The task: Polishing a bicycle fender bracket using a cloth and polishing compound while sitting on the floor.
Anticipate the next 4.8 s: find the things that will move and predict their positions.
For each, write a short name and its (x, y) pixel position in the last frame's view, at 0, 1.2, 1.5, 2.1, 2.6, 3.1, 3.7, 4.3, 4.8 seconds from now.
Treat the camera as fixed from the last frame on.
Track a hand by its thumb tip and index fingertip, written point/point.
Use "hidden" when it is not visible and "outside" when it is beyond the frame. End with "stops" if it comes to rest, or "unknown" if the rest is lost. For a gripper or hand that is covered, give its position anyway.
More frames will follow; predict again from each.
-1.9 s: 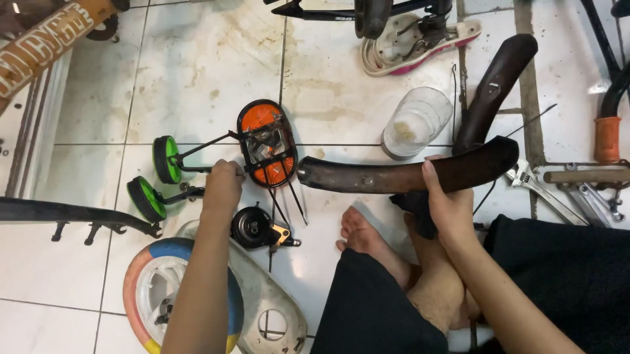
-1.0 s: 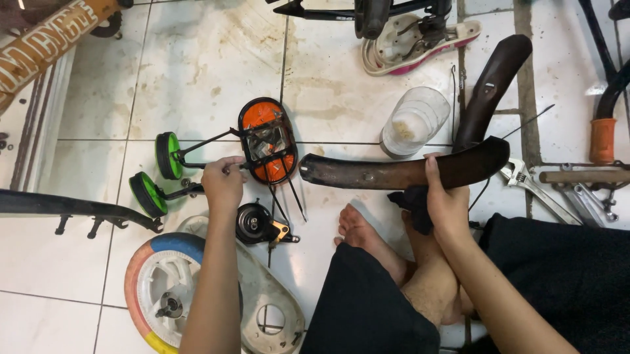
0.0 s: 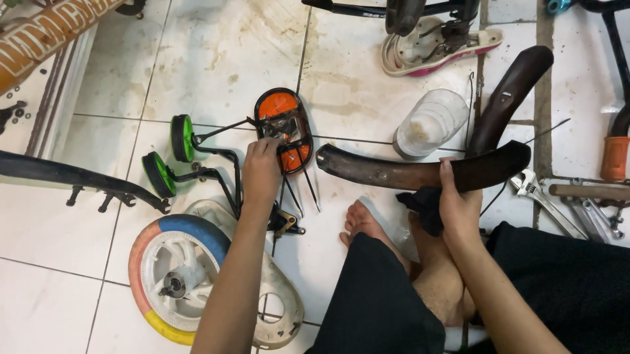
long dark brown curved fender: (423, 175) (514, 170) (545, 160) (511, 181) (473, 188) (461, 179) (467, 182) (463, 188) (466, 163)
black cloth: (424, 207) (506, 235) (575, 242) (576, 234) (532, 196) (509, 183) (513, 196) stops
left hand: (271, 155)/(280, 142) (319, 197)/(318, 174) (362, 215)/(356, 183) (425, 195)/(401, 170) (478, 179)/(476, 201) (441, 156)/(473, 189) (443, 160)/(472, 205) (444, 170)/(474, 206) (441, 151)/(469, 195)
right hand: (442, 159)/(444, 159) (536, 145)/(530, 143) (581, 123)/(572, 125) (547, 155)/(537, 151) (506, 148)/(487, 169) (472, 190)/(479, 173) (484, 203)/(489, 168) (505, 142)/(497, 131) (433, 117)/(410, 124)

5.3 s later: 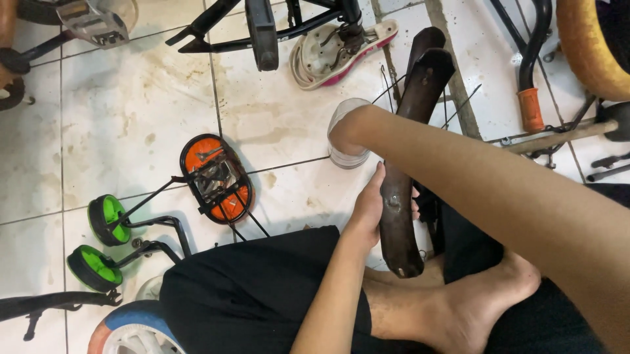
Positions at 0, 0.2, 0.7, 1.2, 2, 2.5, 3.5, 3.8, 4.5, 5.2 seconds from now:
long dark brown curved fender: (398, 174) (401, 167) (405, 165) (405, 163) (404, 166) (405, 166) (416, 168) (420, 171) (426, 172) (427, 173)
small yellow sponge piece: hidden hidden (356, 129) (358, 113) hidden hidden (439, 132) (436, 131) (436, 134) (438, 138)
left hand: (377, 155)/(413, 190) (378, 154)/(413, 189) (387, 156)/(417, 188) (388, 157)/(418, 188) (382, 156)/(419, 188) (383, 157)/(419, 188) (393, 161)/(433, 191) (395, 162)/(435, 191) (401, 157)/(442, 190) (405, 161)/(441, 192)
right hand: (352, 145)/(351, 142) (347, 144)/(360, 142) (373, 141)/(362, 125) (371, 114)/(355, 118) (360, 121)/(352, 117) (357, 131)/(356, 127) (445, 138)/(447, 125) (446, 133)/(444, 124) (450, 139)/(446, 130) (446, 140)/(446, 136)

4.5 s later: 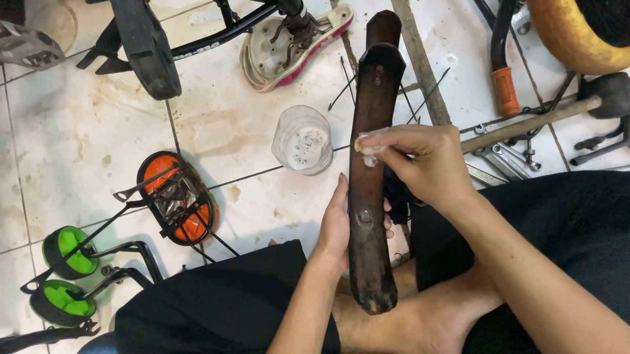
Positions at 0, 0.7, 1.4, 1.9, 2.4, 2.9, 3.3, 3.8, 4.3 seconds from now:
small yellow sponge piece: (361, 145) (364, 149) (361, 158) (363, 153) (360, 147) (364, 136) (352, 201) (364, 129) (368, 154)
left hand: (339, 168)/(384, 200) (345, 170)/(385, 201) (341, 170)/(383, 202) (339, 173)/(384, 205) (339, 168)/(383, 200) (339, 171)/(384, 205) (337, 172)/(379, 202) (336, 172)/(382, 200) (348, 184)/(379, 193)
right hand: (376, 149)/(368, 141) (371, 151)/(369, 147) (371, 160)/(369, 159) (371, 157)/(367, 157) (367, 150)/(365, 149) (372, 138)/(371, 143) (360, 209)/(360, 209) (371, 132)/(367, 130) (379, 162)/(375, 147)

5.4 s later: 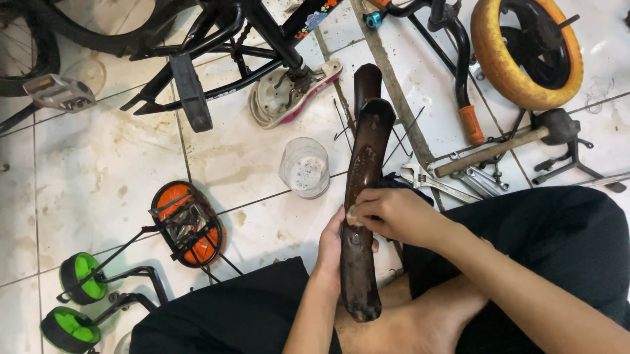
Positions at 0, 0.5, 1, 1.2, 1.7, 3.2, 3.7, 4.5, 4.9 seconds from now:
long dark brown curved fender: (356, 208) (359, 210) (360, 208) (358, 210) (360, 209) (358, 200) (359, 200) (365, 192) (355, 194)
small yellow sponge piece: (352, 218) (354, 185) (360, 158) (352, 187) (360, 182) (357, 232) (358, 231) (364, 270) (361, 297)
left hand: (339, 208)/(365, 218) (342, 206)/(368, 218) (343, 208)/(368, 218) (340, 207)/(366, 217) (341, 201)/(370, 219) (327, 203)/(357, 208) (340, 192)/(341, 197) (342, 194)/(368, 201) (334, 193)/(358, 202)
right hand: (362, 220)/(363, 223) (366, 193)/(359, 188) (372, 164)/(366, 157) (364, 191)/(359, 188) (370, 183)/(365, 184) (364, 231)/(372, 240) (367, 231)/(370, 241) (369, 271)/(375, 272) (367, 296)/(369, 297)

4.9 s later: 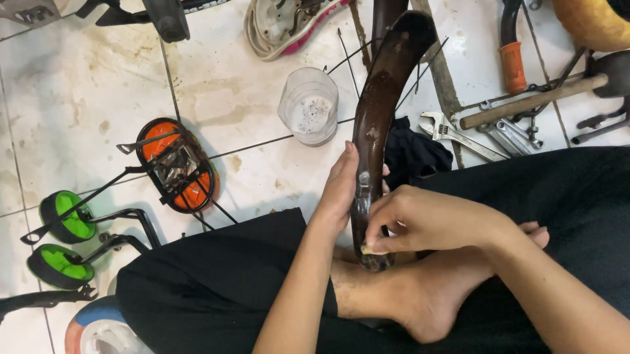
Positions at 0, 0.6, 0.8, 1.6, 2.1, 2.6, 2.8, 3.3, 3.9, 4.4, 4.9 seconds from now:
long dark brown curved fender: (369, 143) (359, 144) (355, 144) (358, 145) (365, 143) (369, 146) (367, 151) (365, 166) (365, 188) (362, 188) (357, 198)
dark brown fender with wire stays: (386, 18) (386, 18) (386, 18) (386, 18) (386, 18) (386, 18) (386, 18) (386, 18) (386, 18) (390, 33) (386, 38)
small yellow sponge piece: (369, 250) (356, 217) (354, 247) (362, 256) (362, 230) (363, 199) (361, 199) (363, 177) (363, 171) (358, 199) (353, 196)
left hand: (346, 140)/(372, 153) (340, 144)/(363, 158) (336, 144)/(357, 157) (337, 139)/(363, 157) (333, 139)/(369, 156) (352, 134)/(349, 142) (344, 142)/(348, 152) (336, 160)/(378, 185) (331, 177)/(379, 202) (308, 175)/(360, 158) (333, 177)/(373, 193)
right hand: (376, 249)/(378, 251) (367, 221)/(368, 225) (360, 247)/(367, 249) (370, 255)/(372, 254) (368, 236)/(372, 234) (373, 200)/(372, 202) (372, 203)/(374, 204) (373, 183)/(373, 185) (375, 180)/(370, 173) (369, 209)/(361, 202) (367, 206)/(363, 198)

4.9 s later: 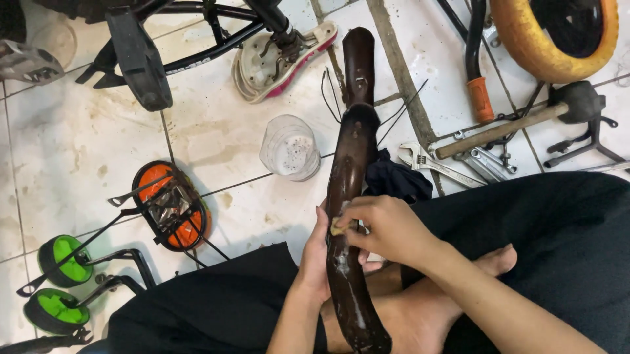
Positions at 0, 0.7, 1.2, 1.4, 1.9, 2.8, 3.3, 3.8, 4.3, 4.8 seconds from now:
long dark brown curved fender: (342, 228) (343, 250) (345, 249) (347, 253) (347, 252) (352, 250) (354, 244) (356, 246) stops
dark brown fender with wire stays: (359, 81) (356, 92) (364, 96) (373, 97) (380, 99) stops
small yellow sponge piece: (337, 227) (333, 234) (350, 190) (351, 189) (340, 206) (366, 193) (371, 162) (368, 168) (384, 157) (368, 179)
left hand: (317, 208)/(357, 222) (323, 212)/(342, 198) (325, 222)/(338, 204) (328, 235)/(338, 213) (327, 235)/(339, 214) (333, 234)/(340, 214) (338, 230)/(343, 207) stops
right hand: (351, 236)/(347, 229) (349, 247)/(340, 239) (364, 199)/(356, 190) (363, 198)/(356, 188) (348, 218)/(345, 213) (384, 196)/(375, 200) (385, 164)/(382, 159) (382, 178)/(379, 172) (398, 162)/(397, 157) (382, 186)/(377, 181)

